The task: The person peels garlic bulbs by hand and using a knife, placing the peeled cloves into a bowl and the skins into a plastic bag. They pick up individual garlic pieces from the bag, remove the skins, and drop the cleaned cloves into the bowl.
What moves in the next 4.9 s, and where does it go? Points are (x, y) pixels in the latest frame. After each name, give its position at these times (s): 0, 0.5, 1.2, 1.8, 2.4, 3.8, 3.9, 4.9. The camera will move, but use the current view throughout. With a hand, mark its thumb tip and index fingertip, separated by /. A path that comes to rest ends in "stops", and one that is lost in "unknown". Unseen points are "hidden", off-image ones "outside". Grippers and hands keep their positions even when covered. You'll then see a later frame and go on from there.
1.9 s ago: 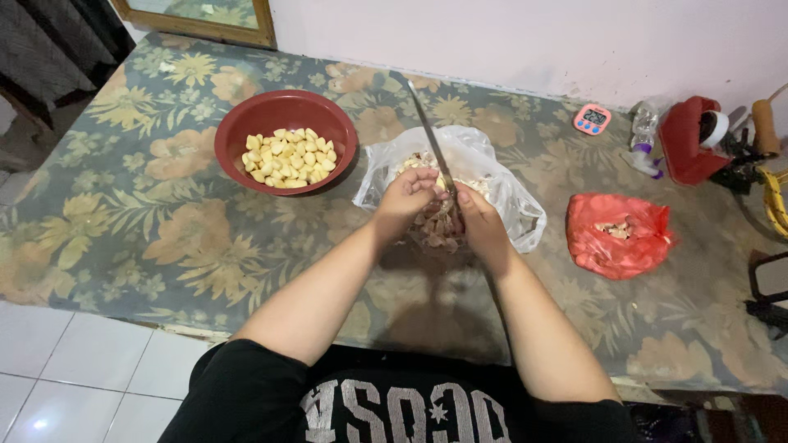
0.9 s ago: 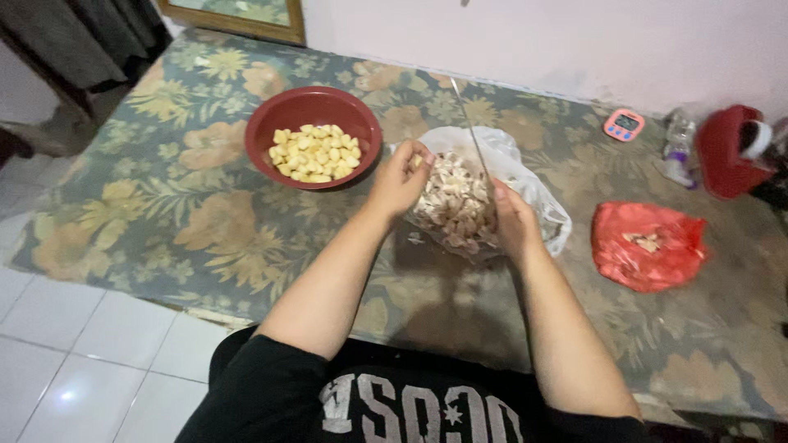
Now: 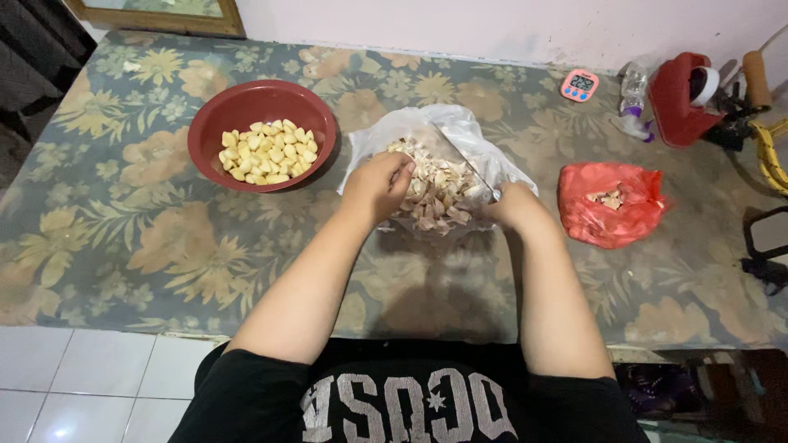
long kitchen knife: (472, 169) (498, 110) (446, 124) (419, 138) (405, 141) (426, 121) (433, 118) (463, 107)
garlic clove: hidden (481, 175) (438, 178) (410, 160) (419, 167) (428, 174) (427, 173) (435, 178)
left hand: (412, 168)/(409, 164) (425, 178)/(425, 175) (428, 183)/(427, 181) (405, 158)/(409, 159) (415, 167)/(415, 169) (427, 178)/(428, 174) (421, 171)/(425, 164) (432, 197)/(438, 166)
right hand: (480, 216)/(490, 198) (477, 173)/(492, 171) (443, 192)/(438, 180) (450, 182)/(441, 163) (437, 183)/(432, 161) (453, 165)/(436, 171) (459, 161)/(439, 171) (479, 155)/(469, 162)

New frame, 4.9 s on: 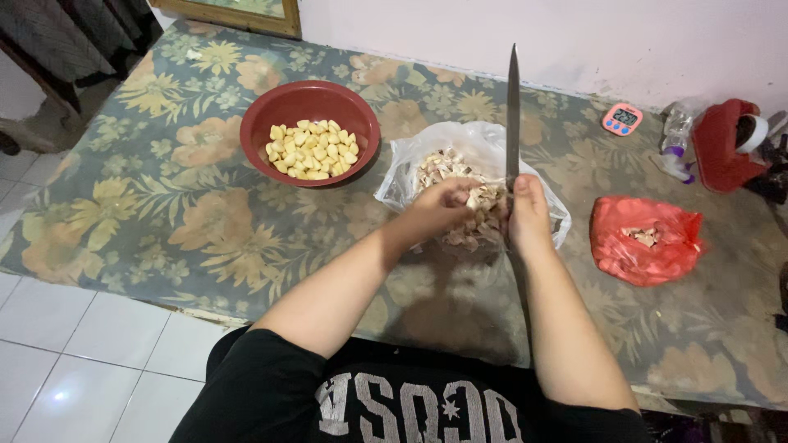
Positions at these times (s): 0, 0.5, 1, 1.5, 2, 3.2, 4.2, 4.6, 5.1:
long kitchen knife: (512, 133) (479, 153) (451, 157) (471, 151) (468, 149) (462, 160) (495, 147) (499, 141) (504, 142)
dark red bowl of peeled garlic: (309, 133) (309, 133) (309, 133) (309, 133) (309, 133) (308, 144) (343, 207) stops
garlic clove: (475, 197) (454, 176) (452, 173) (462, 187) (459, 185) hidden hidden hidden hidden
left hand: (470, 215)/(479, 186) (459, 185)/(458, 158) (460, 193)/(456, 155) (464, 193)/(457, 185) (460, 193)/(468, 182) (326, 191)/(303, 160) (337, 246)/(351, 194) (325, 199)/(329, 175) (355, 226)/(339, 184)
right hand: (523, 181)/(511, 186) (504, 190)/(495, 171) (480, 201)/(475, 184) (492, 192)/(471, 189) (491, 194)/(477, 185) (489, 195)/(490, 179) (512, 182)/(504, 176) (515, 178)/(507, 172) (520, 177)/(513, 174)

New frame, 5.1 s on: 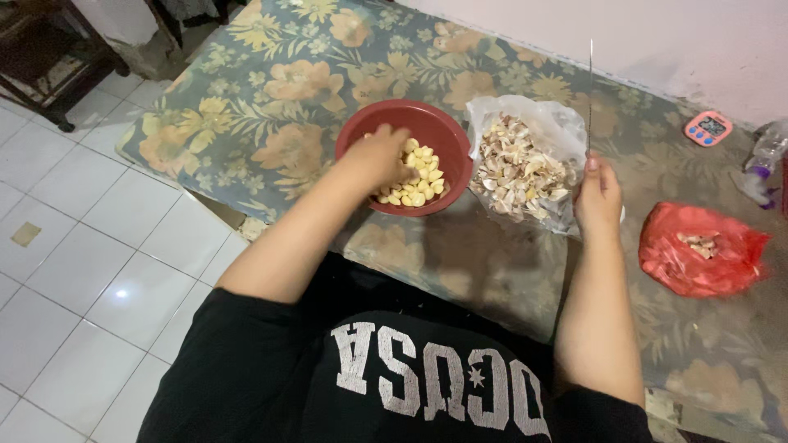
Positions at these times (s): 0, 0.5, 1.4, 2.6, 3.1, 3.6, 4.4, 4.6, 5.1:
long kitchen knife: (589, 118) (603, 175) (600, 192) stops
dark red bowl of peeled garlic: (404, 158) (399, 130) (382, 96) stops
handful of unpeeled garlic cloves: hidden hidden hidden (703, 240) (718, 243) (723, 243) (710, 260) (700, 252) (618, 207)
left hand: (414, 179)/(406, 135) (406, 180)/(406, 160) (491, 197)/(496, 185) (481, 190)/(485, 181) stops
right hand: (592, 164)/(584, 161) (599, 199)/(620, 186) (667, 228)/(705, 215) (688, 250)/(696, 243) (717, 241)/(723, 229) (721, 236)/(732, 225) (693, 259)/(699, 255) (695, 259)/(693, 250) (597, 211)/(598, 204)

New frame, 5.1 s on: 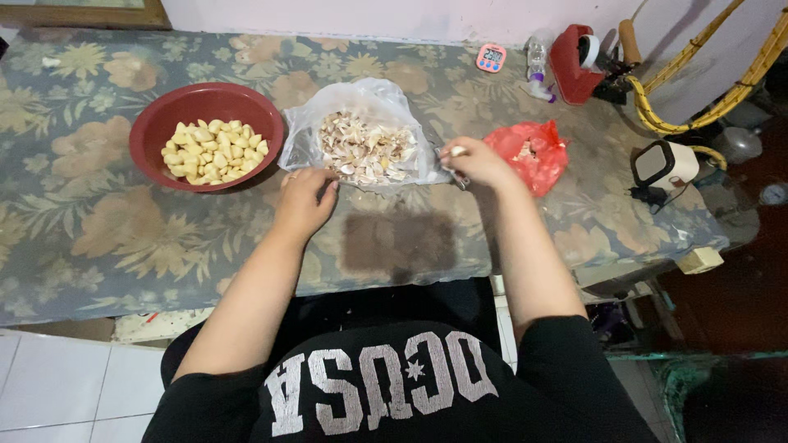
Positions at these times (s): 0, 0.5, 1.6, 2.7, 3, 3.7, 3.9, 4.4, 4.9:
long kitchen knife: (435, 148) (435, 148) (435, 148) (435, 148) (435, 148) (424, 138) (443, 100) (425, 87) (369, 77)
red plastic bag of garlic: (527, 156) (527, 156) (522, 150) (556, 153) (562, 155) stops
handful of unpeeled garlic cloves: (456, 153) (421, 162) (427, 155) stops
garlic clove: hidden hidden hidden hidden hidden hidden (411, 168) (334, 137) (340, 144)
left hand: (334, 186)/(333, 179) (334, 188)/(335, 179) (334, 185)/(333, 177) (334, 187)/(334, 176) (340, 185)/(339, 177) (408, 171)/(407, 170) (406, 169)/(407, 163) (332, 127)/(337, 135) (349, 148)/(335, 132)
right hand: (443, 162)/(442, 156) (426, 163)/(423, 150) (567, 138)/(568, 144) (574, 135)/(582, 138) (457, 152)/(460, 144) (433, 167)/(447, 147) (446, 154)/(454, 156) (451, 120)/(433, 140) (403, 114)/(384, 125)

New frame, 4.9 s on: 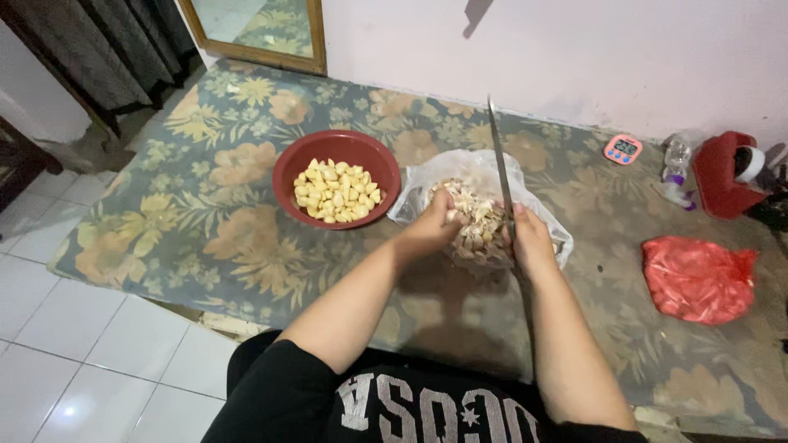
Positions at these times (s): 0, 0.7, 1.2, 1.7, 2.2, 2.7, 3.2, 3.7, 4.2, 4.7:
long kitchen knife: (502, 170) (493, 169) (488, 174) (461, 182) (459, 179) (475, 189) (495, 168) (474, 180) (468, 184) (467, 180)
garlic clove: (452, 215) (453, 206) (458, 200) (459, 219) (469, 219) (469, 216) (469, 207) (470, 210) (468, 202) (469, 201)
left hand: (460, 222)/(451, 203) (460, 203)/(455, 201) (461, 199)/(458, 192) (462, 204)/(461, 198) (463, 211)/(467, 204) (472, 215)/(470, 216) (463, 202)/(468, 201) (464, 204)/(463, 197) (460, 206)/(464, 188) (462, 209)/(470, 190)
right hand: (523, 204)/(499, 208) (512, 209)/(491, 207) (505, 210)/(488, 206) (480, 226)/(477, 204) (475, 225)/(473, 208) (479, 215)/(475, 209) (500, 208)/(486, 202) (485, 219)/(476, 205) stops

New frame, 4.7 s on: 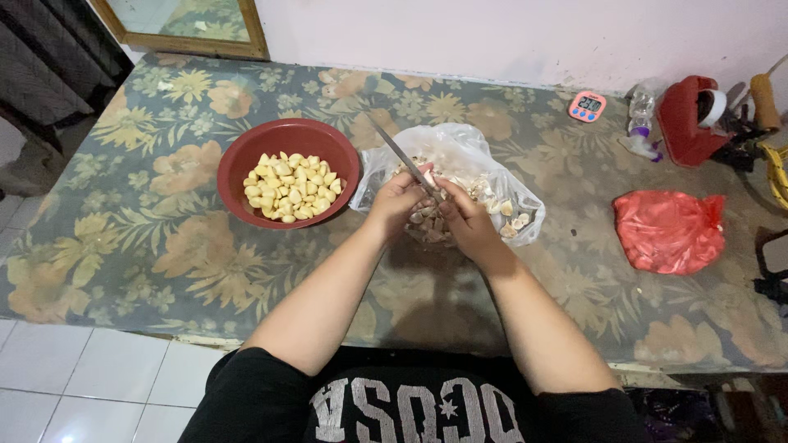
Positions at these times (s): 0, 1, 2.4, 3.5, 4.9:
long kitchen knife: (410, 165) (431, 150) (436, 146) (442, 143) (414, 160)
left hand: (423, 189)/(429, 168) (434, 199)/(435, 188) (425, 187)/(425, 179) (430, 191)/(432, 178) (423, 185)/(419, 179)
right hand: (442, 204)/(437, 181) (453, 194)/(439, 189) (456, 183)/(439, 187) (462, 182)/(444, 197) (440, 196)/(435, 180)

